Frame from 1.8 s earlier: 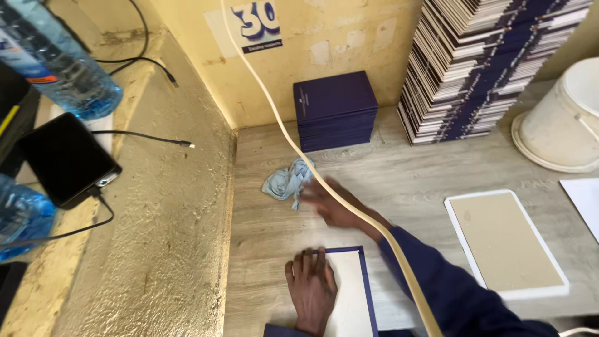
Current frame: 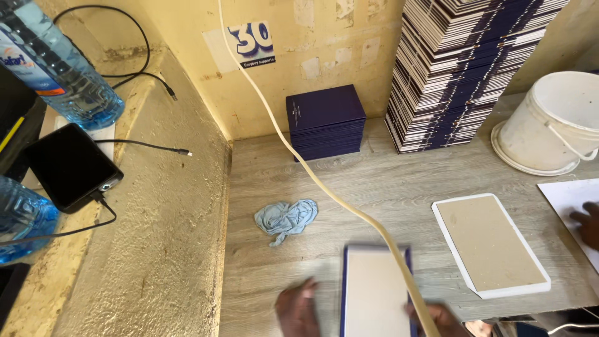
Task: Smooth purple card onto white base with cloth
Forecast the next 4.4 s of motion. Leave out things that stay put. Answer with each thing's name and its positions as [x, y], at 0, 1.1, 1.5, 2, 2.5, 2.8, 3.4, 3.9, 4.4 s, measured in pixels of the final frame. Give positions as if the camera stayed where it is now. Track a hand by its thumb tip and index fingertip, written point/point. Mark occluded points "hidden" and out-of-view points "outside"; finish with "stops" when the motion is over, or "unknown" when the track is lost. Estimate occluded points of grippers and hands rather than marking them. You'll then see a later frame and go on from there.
light blue cloth: [285, 218] [285, 218] [285, 218] [285, 218] [285, 218] [285, 218] [285, 218] [285, 218] [328, 247]
purple-wrapped cover board: [376, 295] [326, 110] stops
purple-wrapped cover board: [490, 244] [484, 246] [481, 237] [365, 318] [343, 289] [344, 292] [343, 289] [343, 296] [345, 299]
left hand: [310, 298]/[316, 287] [481, 320]/[469, 289] [422, 283]/[429, 282] [320, 328]/[316, 322] [304, 272]/[299, 266] [317, 276]/[318, 264] [323, 287]/[319, 269] [320, 289]/[317, 261] [318, 287]/[319, 266]
right hand: [418, 302]/[405, 305] [509, 253]/[519, 255] [535, 261]/[541, 226] [368, 288]/[370, 288] [353, 260]/[364, 251] [331, 278]/[327, 261] [330, 288]/[327, 275] [345, 285]/[356, 273] [350, 267]/[354, 266]

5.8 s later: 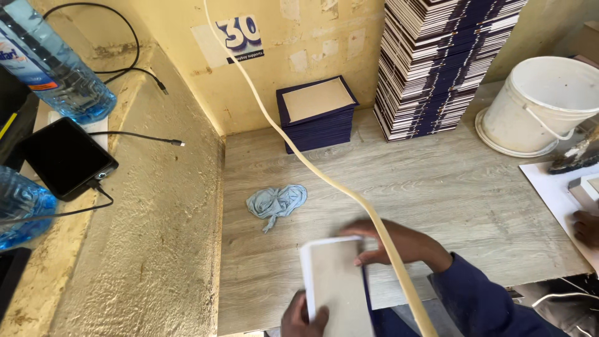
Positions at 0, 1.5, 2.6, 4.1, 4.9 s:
light blue cloth: [276, 201] [276, 201] [332, 220] [311, 192] [311, 192]
purple-wrapped cover board: [337, 288] [333, 268] [334, 270] [342, 303] [344, 288]
left hand: [326, 313]/[322, 305] [311, 264]/[309, 247] [313, 266]/[315, 244] [340, 331]/[336, 325] [301, 278]/[302, 277]
right hand: [357, 271]/[346, 245] [320, 265]/[315, 249] [351, 242]/[345, 239] [333, 270]/[340, 272] [348, 243]/[348, 242]

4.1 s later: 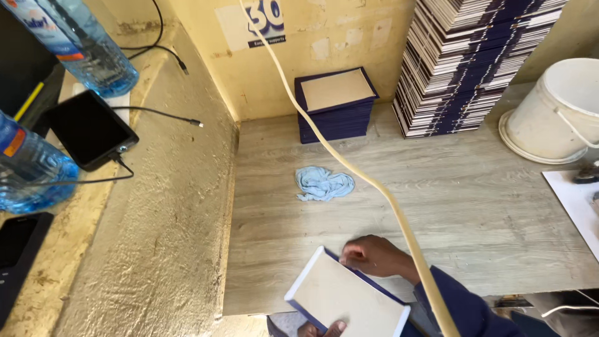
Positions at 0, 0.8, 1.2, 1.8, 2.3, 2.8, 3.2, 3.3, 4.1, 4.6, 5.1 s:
light blue cloth: [323, 183] [323, 183] [323, 183] [323, 183] [323, 183] [323, 183] [323, 183] [323, 183] [337, 219] [273, 215] [285, 233]
purple-wrapped cover board: [348, 300] [352, 285] [348, 290] [344, 284] [356, 280] [339, 271] [339, 277] [338, 277] [339, 280] [339, 286] [338, 287]
left hand: [345, 327]/[341, 321] [310, 271]/[311, 270] [304, 271]/[303, 273] [300, 259]/[295, 252] [314, 257]/[321, 255] [312, 236]/[314, 234] [314, 244]/[314, 240] [316, 245]/[315, 244] [323, 258]/[321, 241] [323, 273]/[324, 252] unknown
right hand: [342, 266]/[349, 268] [359, 240]/[359, 239] [361, 243]/[355, 249] [361, 242]/[362, 248] [375, 239]/[375, 242] [343, 244]/[348, 230] [337, 256]/[347, 237] [335, 256]/[346, 244] [364, 239]/[363, 245] [296, 237]/[290, 225] [306, 270]/[309, 260]

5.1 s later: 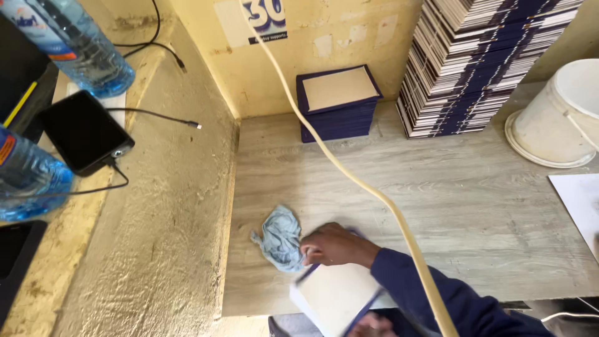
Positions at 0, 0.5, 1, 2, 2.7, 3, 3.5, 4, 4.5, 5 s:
light blue cloth: [282, 239] [294, 159] [294, 159] [294, 159] [294, 159] [294, 159] [294, 159] [294, 159] [294, 159] [313, 219]
purple-wrapped cover board: [336, 288] [334, 288] [336, 274] [348, 284] [344, 279] [349, 280] [351, 282] [342, 273] [337, 279] [340, 280]
right hand: [304, 272]/[307, 262] [321, 224]/[313, 228] [345, 236]/[337, 241] [356, 238]/[354, 241] [362, 236]/[361, 243] [370, 234]/[371, 241] [368, 238]/[367, 244] [348, 238]/[345, 234] [342, 263]/[346, 252] [323, 243]/[329, 247]

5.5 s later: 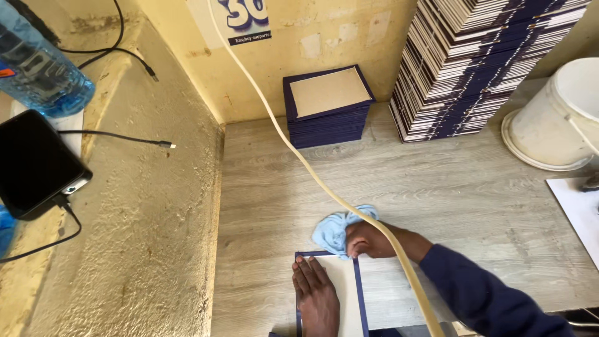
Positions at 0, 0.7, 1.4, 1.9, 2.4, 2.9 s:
light blue cloth: [339, 230] [298, 216] stops
purple-wrapped cover board: [332, 298] [332, 299] [347, 194] [359, 107] [329, 85] [325, 84]
left hand: [321, 282]/[311, 264] [312, 287]/[299, 270] [346, 135]/[340, 109] [323, 127]/[322, 111] [294, 152]/[297, 147] [303, 82]/[289, 93]
right hand: [345, 253]/[350, 262] [340, 290]/[334, 272] unknown

